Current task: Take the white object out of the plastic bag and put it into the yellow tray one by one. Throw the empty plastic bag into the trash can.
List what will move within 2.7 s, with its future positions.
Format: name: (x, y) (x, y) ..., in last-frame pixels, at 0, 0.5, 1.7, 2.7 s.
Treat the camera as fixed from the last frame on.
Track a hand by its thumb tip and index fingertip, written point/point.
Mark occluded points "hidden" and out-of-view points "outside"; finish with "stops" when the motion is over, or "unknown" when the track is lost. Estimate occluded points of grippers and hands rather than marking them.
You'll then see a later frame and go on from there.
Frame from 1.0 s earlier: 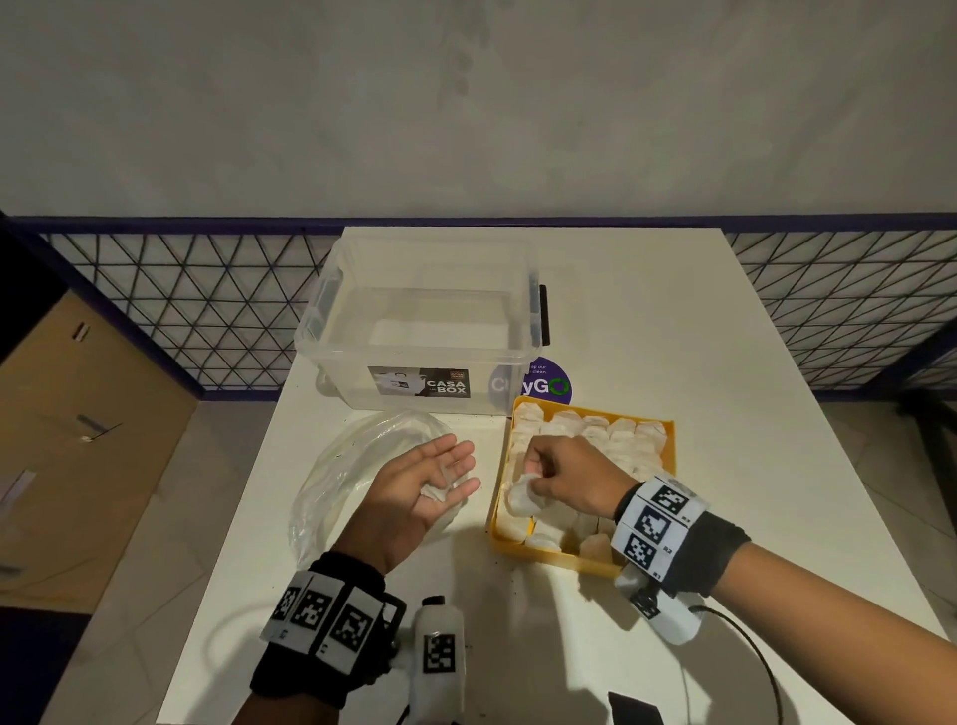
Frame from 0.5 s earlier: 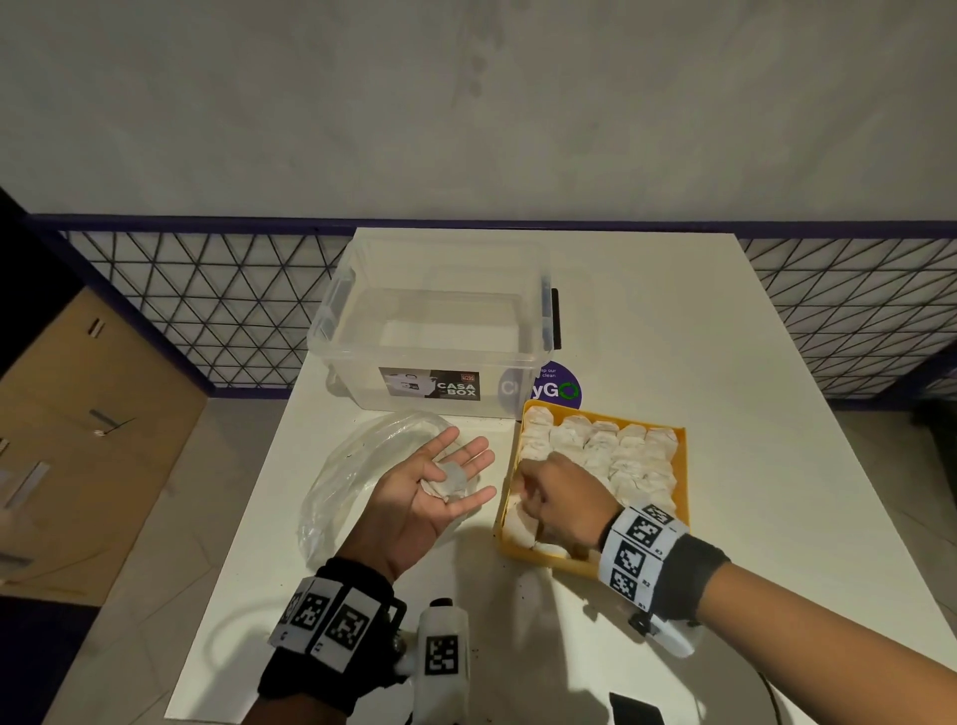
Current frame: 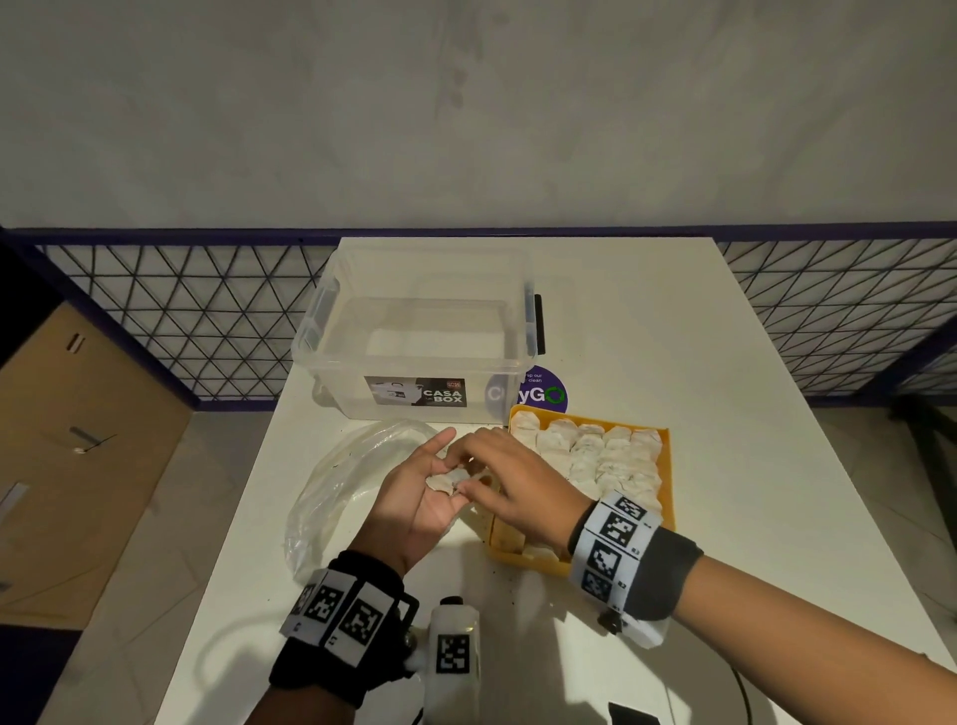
small white round piece: (447, 481) (475, 461) (552, 536) hidden
left hand: (451, 464)/(462, 430) (475, 458)/(483, 447) (551, 519)/(554, 521) (448, 450)/(452, 415)
right hand: (457, 480)/(447, 460) (494, 464)/(489, 441) (588, 526)/(571, 518) (589, 495)/(570, 472)

